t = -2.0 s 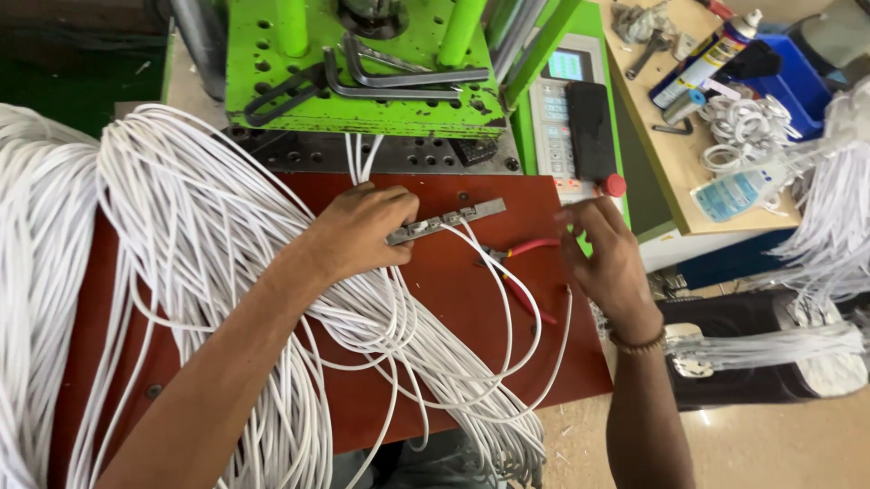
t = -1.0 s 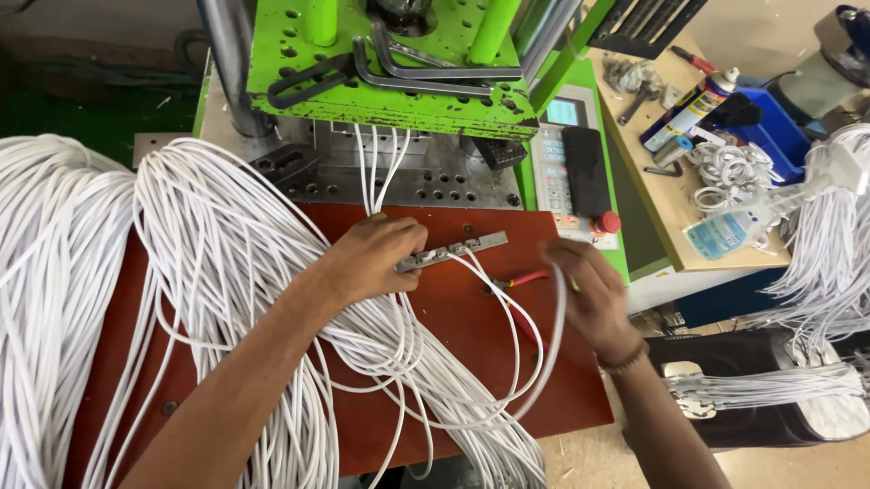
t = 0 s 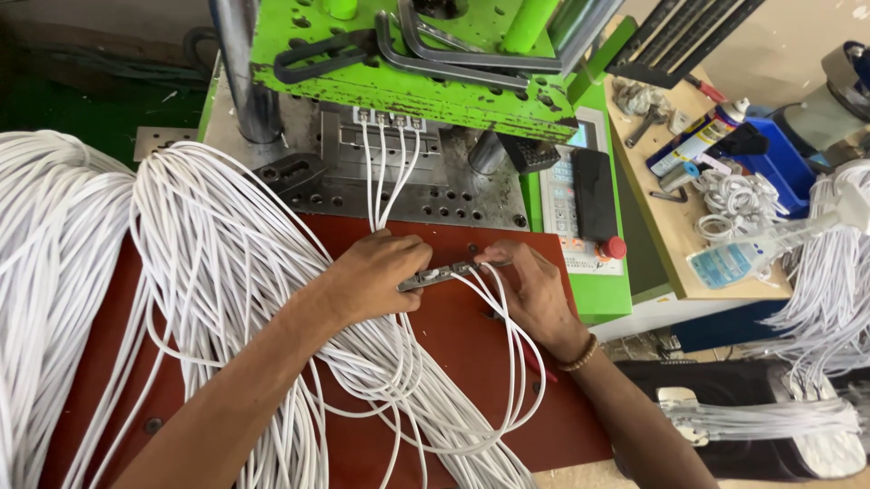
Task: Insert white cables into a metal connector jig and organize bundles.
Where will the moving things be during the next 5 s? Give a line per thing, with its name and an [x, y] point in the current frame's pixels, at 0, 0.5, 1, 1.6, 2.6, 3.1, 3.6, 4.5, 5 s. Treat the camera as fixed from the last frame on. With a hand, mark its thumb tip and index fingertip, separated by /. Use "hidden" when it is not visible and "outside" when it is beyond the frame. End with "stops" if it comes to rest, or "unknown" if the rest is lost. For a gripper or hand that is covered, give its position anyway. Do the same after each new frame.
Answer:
slotted metal connector jig: [446, 273] [460, 274] [456, 273] [458, 271] [454, 267] [454, 267] [454, 267] [443, 270] [436, 244]
slotted metal connector jig: [389, 120] [389, 120] hidden hidden [385, 136] [422, 222] [421, 243] stops
small bunch of white cables: [523, 350] [529, 353] [524, 350] [525, 343] [530, 350] [530, 350] [530, 350] [493, 360] [482, 344]
small bunch of white cables: [377, 217] [377, 217] [377, 217] [377, 217] [422, 229] hidden hidden hidden hidden
left hand: [411, 300]/[411, 277] [421, 302]/[416, 276] [421, 302]/[413, 277] [418, 303]/[415, 278] [424, 203]/[439, 228] unknown
right hand: [489, 273]/[494, 254] [439, 148]/[432, 129] [469, 194]/[468, 179] [445, 142]/[452, 139] [426, 153]/[456, 180] [458, 223]/[478, 215] [463, 224]/[472, 218] [499, 265]/[483, 244] [498, 252]/[476, 227]

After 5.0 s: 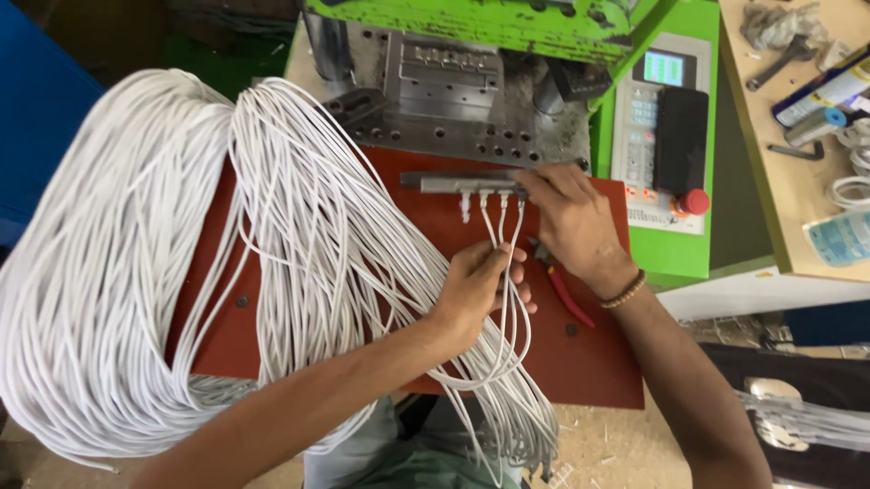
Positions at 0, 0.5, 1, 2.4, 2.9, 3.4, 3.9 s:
small bunch of white cables: [510, 285] [469, 199] [466, 194] [471, 191] stops
left hand: [506, 247]/[520, 261] [469, 95]/[480, 114] [462, 103]/[473, 116] [454, 99]/[470, 120] [446, 93]/[462, 119] [442, 96]/[457, 124] [449, 88]/[458, 122]
right hand: [542, 202]/[520, 174] [507, 89]/[504, 84] [500, 94]/[498, 89] [458, 104]/[450, 68] [504, 101]/[472, 72] [512, 106]/[491, 84] [512, 126]/[490, 71]

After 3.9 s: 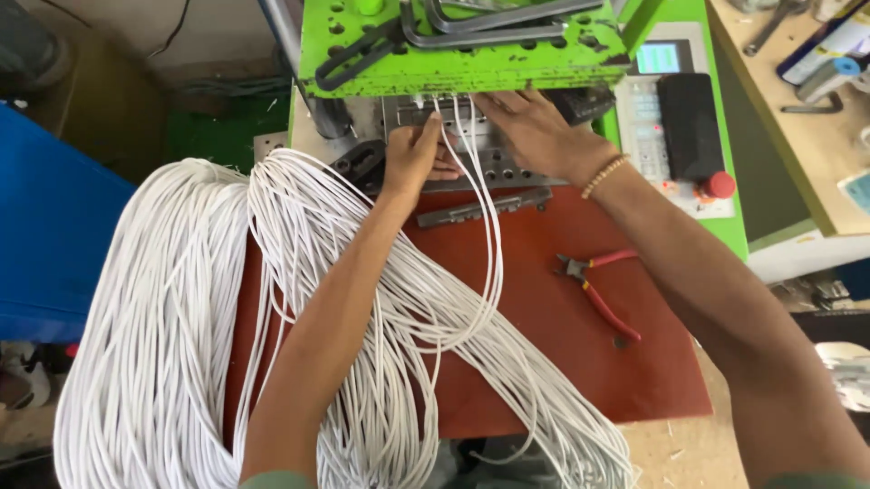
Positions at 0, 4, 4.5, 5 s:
small bunch of white cables: [489, 217] [477, 198] stops
red-handled cutting pliers: [586, 274] [639, 278] [583, 301] [583, 301]
left hand: [437, 116]/[453, 145] outside outside outside/[429, 475]
right hand: [509, 138]/[475, 91] [636, 306]/[625, 258] [744, 365]/[750, 349] unknown

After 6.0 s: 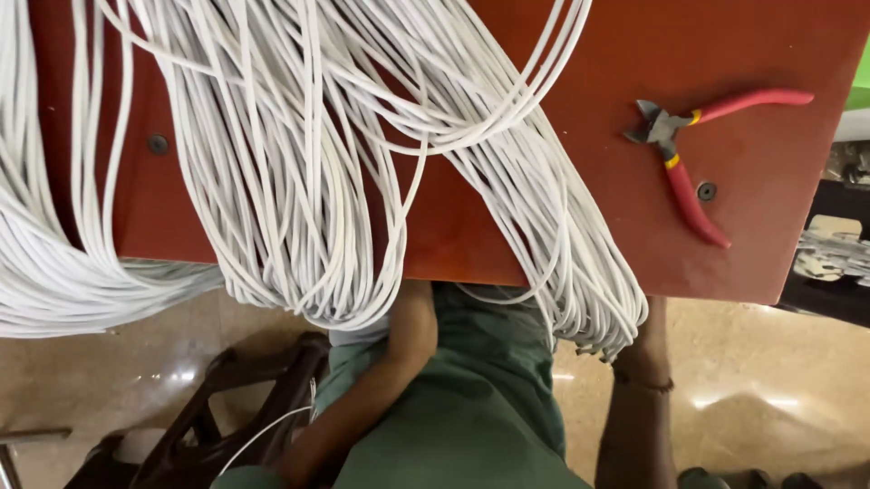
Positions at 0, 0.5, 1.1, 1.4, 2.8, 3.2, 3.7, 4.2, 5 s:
small bunch of white cables: hidden hidden [549, 330] [540, 339] [779, 462] [812, 437] [860, 420] outside outside
left hand: [408, 277]/[403, 259] [555, 356]/[557, 336] [548, 356]/[549, 343] [545, 365]/[550, 358] outside [815, 464]/[772, 438] [841, 448]/[775, 433] outside/[808, 448] outside
right hand: [618, 270]/[615, 237] [584, 362]/[588, 333] [572, 363]/[591, 317] [561, 358]/[585, 316] [755, 480]/[746, 456] outside outside outside outside

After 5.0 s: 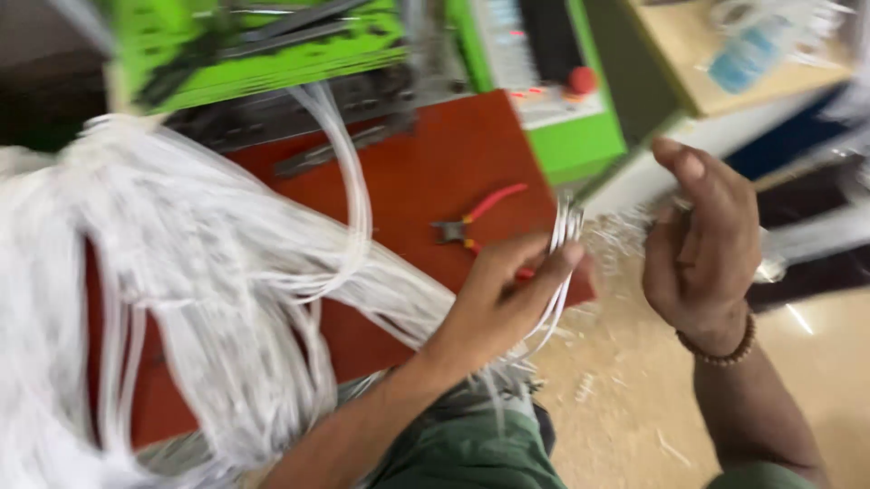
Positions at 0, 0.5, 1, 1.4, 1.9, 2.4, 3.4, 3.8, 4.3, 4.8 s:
slotted metal connector jig: [343, 147] [343, 147] [370, 138] [387, 140] [378, 134] [368, 137] [368, 162] [363, 168] [367, 160] [367, 160]
small bunch of white cables: [560, 265] [493, 158] [501, 167] [503, 172] [502, 183] [501, 187] [460, 204] [455, 219] [467, 194] [470, 195]
left hand: [575, 254]/[582, 263] [424, 182]/[409, 172] [332, 168]/[331, 134] [360, 168]/[374, 156] [392, 176]/[394, 176] [389, 186]/[397, 187] [375, 188]/[361, 170] [375, 191]/[362, 168] stops
right hand: [677, 209]/[690, 158] [444, 100]/[432, 81] [448, 111]/[431, 123] [436, 116]/[425, 131] [418, 166]/[415, 159] [426, 186]/[409, 169] [392, 163]/[389, 158] [391, 156]/[383, 155] [408, 165]/[392, 144] [413, 170]/[403, 152]

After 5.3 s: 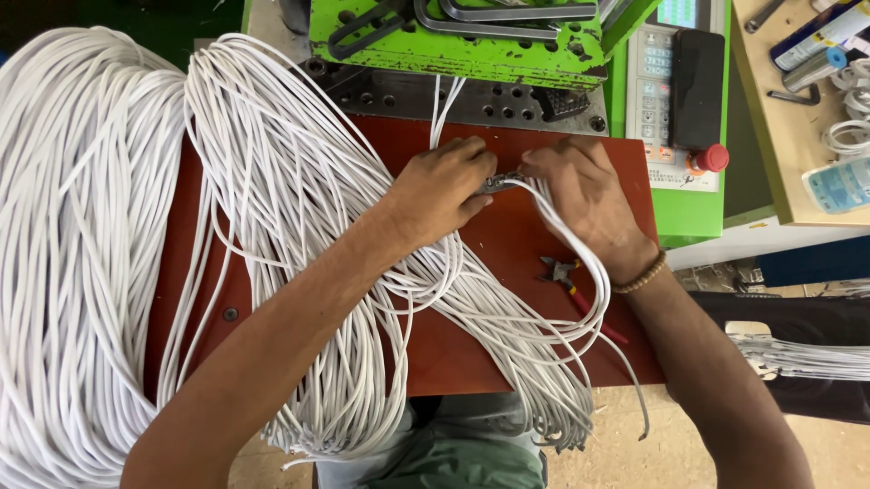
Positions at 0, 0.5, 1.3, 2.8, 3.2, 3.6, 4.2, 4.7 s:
slotted metal connector jig: [507, 181] [511, 177] [515, 177] [530, 177] [523, 177] [525, 178] [513, 176] [510, 169]
left hand: [485, 205]/[479, 180] [481, 204]/[474, 179] [484, 206]/[475, 182] [485, 208]/[475, 186] [481, 209]/[473, 187] [479, 205]/[472, 181] [481, 195]/[476, 171] [448, 73]/[444, 59]
right hand: [537, 178]/[534, 160] [534, 187]/[550, 140] [553, 179]/[554, 152] [571, 166]/[594, 133] [585, 179]/[576, 133] [563, 179]/[558, 136] [471, 3]/[477, 1] [667, 163]/[681, 156]

